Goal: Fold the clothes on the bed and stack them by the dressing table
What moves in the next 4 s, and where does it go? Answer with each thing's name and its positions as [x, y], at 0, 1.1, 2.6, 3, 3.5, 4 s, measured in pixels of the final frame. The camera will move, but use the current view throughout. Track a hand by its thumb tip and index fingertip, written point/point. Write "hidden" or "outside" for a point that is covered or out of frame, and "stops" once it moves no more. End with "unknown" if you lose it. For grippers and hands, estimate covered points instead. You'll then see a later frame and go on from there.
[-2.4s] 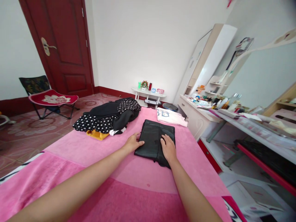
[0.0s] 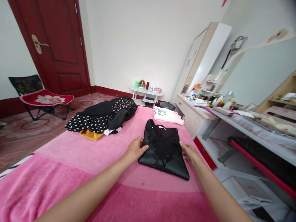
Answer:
black leather-look top: [163, 150] [162, 148] [168, 111] [167, 111] [168, 111] [169, 113]
left hand: [148, 147]/[146, 139] [137, 124]/[142, 122] [137, 126]/[138, 122] unknown
right hand: [179, 142]/[179, 145] [161, 140]/[160, 134] [166, 121]/[163, 114] [162, 113]/[162, 108] [162, 113]/[161, 111] [177, 112]/[179, 111]

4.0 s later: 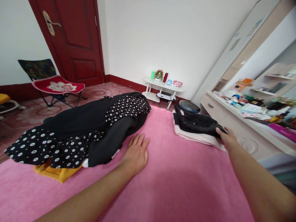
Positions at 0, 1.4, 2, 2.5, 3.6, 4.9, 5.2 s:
black dress with polka-dot sleeves: [80, 123] [80, 123] [80, 123] [80, 123] [86, 179] [126, 145] [124, 146]
left hand: [146, 149]/[149, 140] [145, 153]/[147, 142] [140, 193]/[139, 167] outside unknown
right hand: [217, 127]/[219, 125] [156, 166]/[162, 151] unknown

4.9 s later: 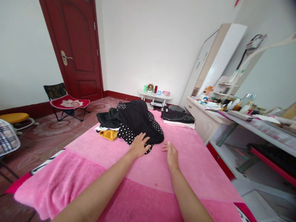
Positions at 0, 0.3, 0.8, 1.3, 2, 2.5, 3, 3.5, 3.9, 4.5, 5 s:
black dress with polka-dot sleeves: [139, 122] [138, 122] [141, 132] [149, 152] [150, 153] [156, 168] [156, 166] [158, 166] [164, 163] stops
dark gray garment: [108, 118] [108, 118] [108, 118] [108, 118] [108, 118] [108, 118] [108, 118] [108, 118] [108, 118] [108, 118] [127, 115]
left hand: [150, 145]/[150, 138] [148, 143]/[149, 140] [159, 159]/[158, 162] [143, 131]/[141, 122] [149, 142]/[146, 130] [151, 166]/[167, 156] [140, 181]/[146, 150] [145, 146]/[158, 139] [149, 140]/[149, 132] [144, 146]/[149, 140] [135, 126]/[138, 127]
right hand: [170, 142]/[164, 143] [170, 142]/[164, 144] [171, 142]/[164, 143] [164, 143]/[162, 143] [169, 142]/[167, 141] [187, 146]/[184, 144] unknown

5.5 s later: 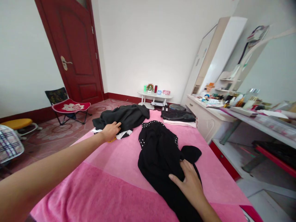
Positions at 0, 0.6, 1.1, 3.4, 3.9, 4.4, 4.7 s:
black dress with polka-dot sleeves: [162, 163] [162, 162] [176, 162] [174, 176] [166, 151] stops
left hand: [117, 133]/[120, 132] [147, 151]/[148, 151] [150, 147]/[148, 139] [133, 114]/[132, 108] [150, 170]/[156, 157] [139, 154]/[147, 150] [127, 137]/[131, 138]
right hand: [171, 173]/[176, 160] [173, 171]/[175, 161] [223, 154]/[222, 155] [232, 151]/[233, 144] [189, 174]/[188, 162] [187, 173]/[186, 159] [187, 173]/[186, 160]

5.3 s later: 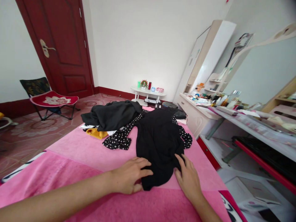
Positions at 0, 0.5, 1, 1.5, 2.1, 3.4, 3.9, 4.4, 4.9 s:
black dress with polka-dot sleeves: [157, 146] [157, 140] [151, 152] [153, 153] [151, 153] [152, 153] stops
left hand: [142, 186]/[154, 173] [120, 133]/[124, 135] [117, 177]/[124, 172] [153, 149]/[153, 141] unknown
right hand: [178, 166]/[176, 154] [189, 162]/[187, 155] [179, 174]/[175, 174] [181, 151]/[179, 142] [206, 158]/[198, 152] [181, 157]/[180, 153] [182, 157]/[181, 153] [186, 157]/[184, 153] [175, 162]/[178, 159]

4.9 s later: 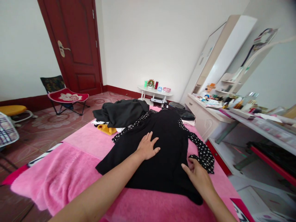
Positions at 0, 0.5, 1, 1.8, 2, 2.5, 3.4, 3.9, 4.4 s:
left hand: [161, 148]/[158, 137] [156, 137]/[150, 132] [157, 142]/[152, 134] [157, 144]/[153, 135] unknown
right hand: [184, 163]/[186, 160] [195, 161]/[199, 168] [204, 173]/[205, 176] [213, 183]/[210, 180] [191, 158]/[188, 154] [170, 147]/[172, 141] [171, 147]/[172, 141] unknown

